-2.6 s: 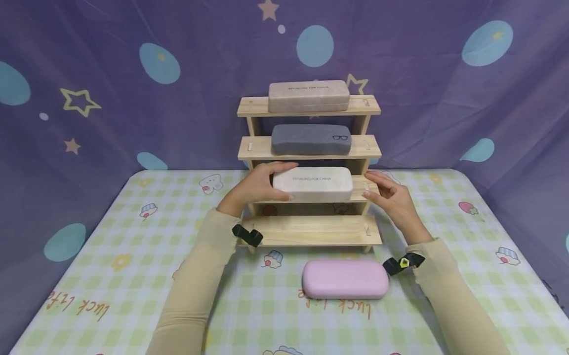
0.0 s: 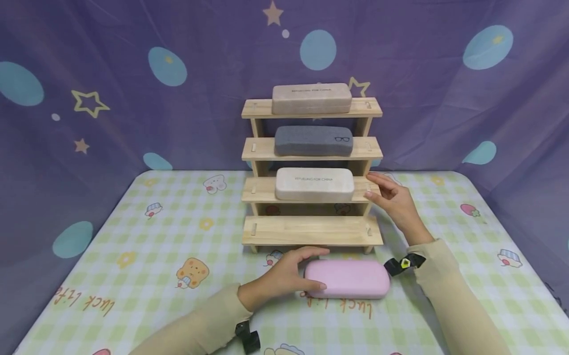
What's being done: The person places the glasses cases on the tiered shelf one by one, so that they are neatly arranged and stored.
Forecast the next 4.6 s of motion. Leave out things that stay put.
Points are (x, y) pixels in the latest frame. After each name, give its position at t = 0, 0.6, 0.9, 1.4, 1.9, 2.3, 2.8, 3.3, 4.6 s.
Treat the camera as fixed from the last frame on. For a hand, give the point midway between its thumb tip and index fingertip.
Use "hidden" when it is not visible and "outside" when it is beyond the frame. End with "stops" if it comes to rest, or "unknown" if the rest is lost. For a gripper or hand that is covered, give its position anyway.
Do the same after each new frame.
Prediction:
pink glasses case: (347, 279) (347, 279) (347, 279) (348, 279) (344, 285) (331, 271) (319, 242) (315, 232) (315, 227)
left hand: (321, 269) (324, 275) (324, 278) (323, 279) (319, 282) (306, 270) (295, 242) (291, 231) (281, 225)

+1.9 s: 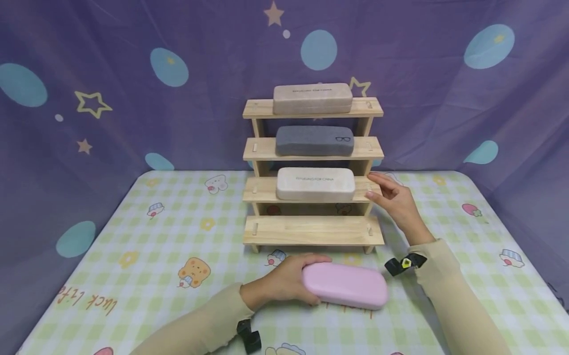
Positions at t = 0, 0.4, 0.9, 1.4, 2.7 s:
pink glasses case: (345, 285) (332, 271) (320, 242) (316, 232) (316, 227)
left hand: (320, 281) (307, 269) (296, 242) (292, 231) (282, 225)

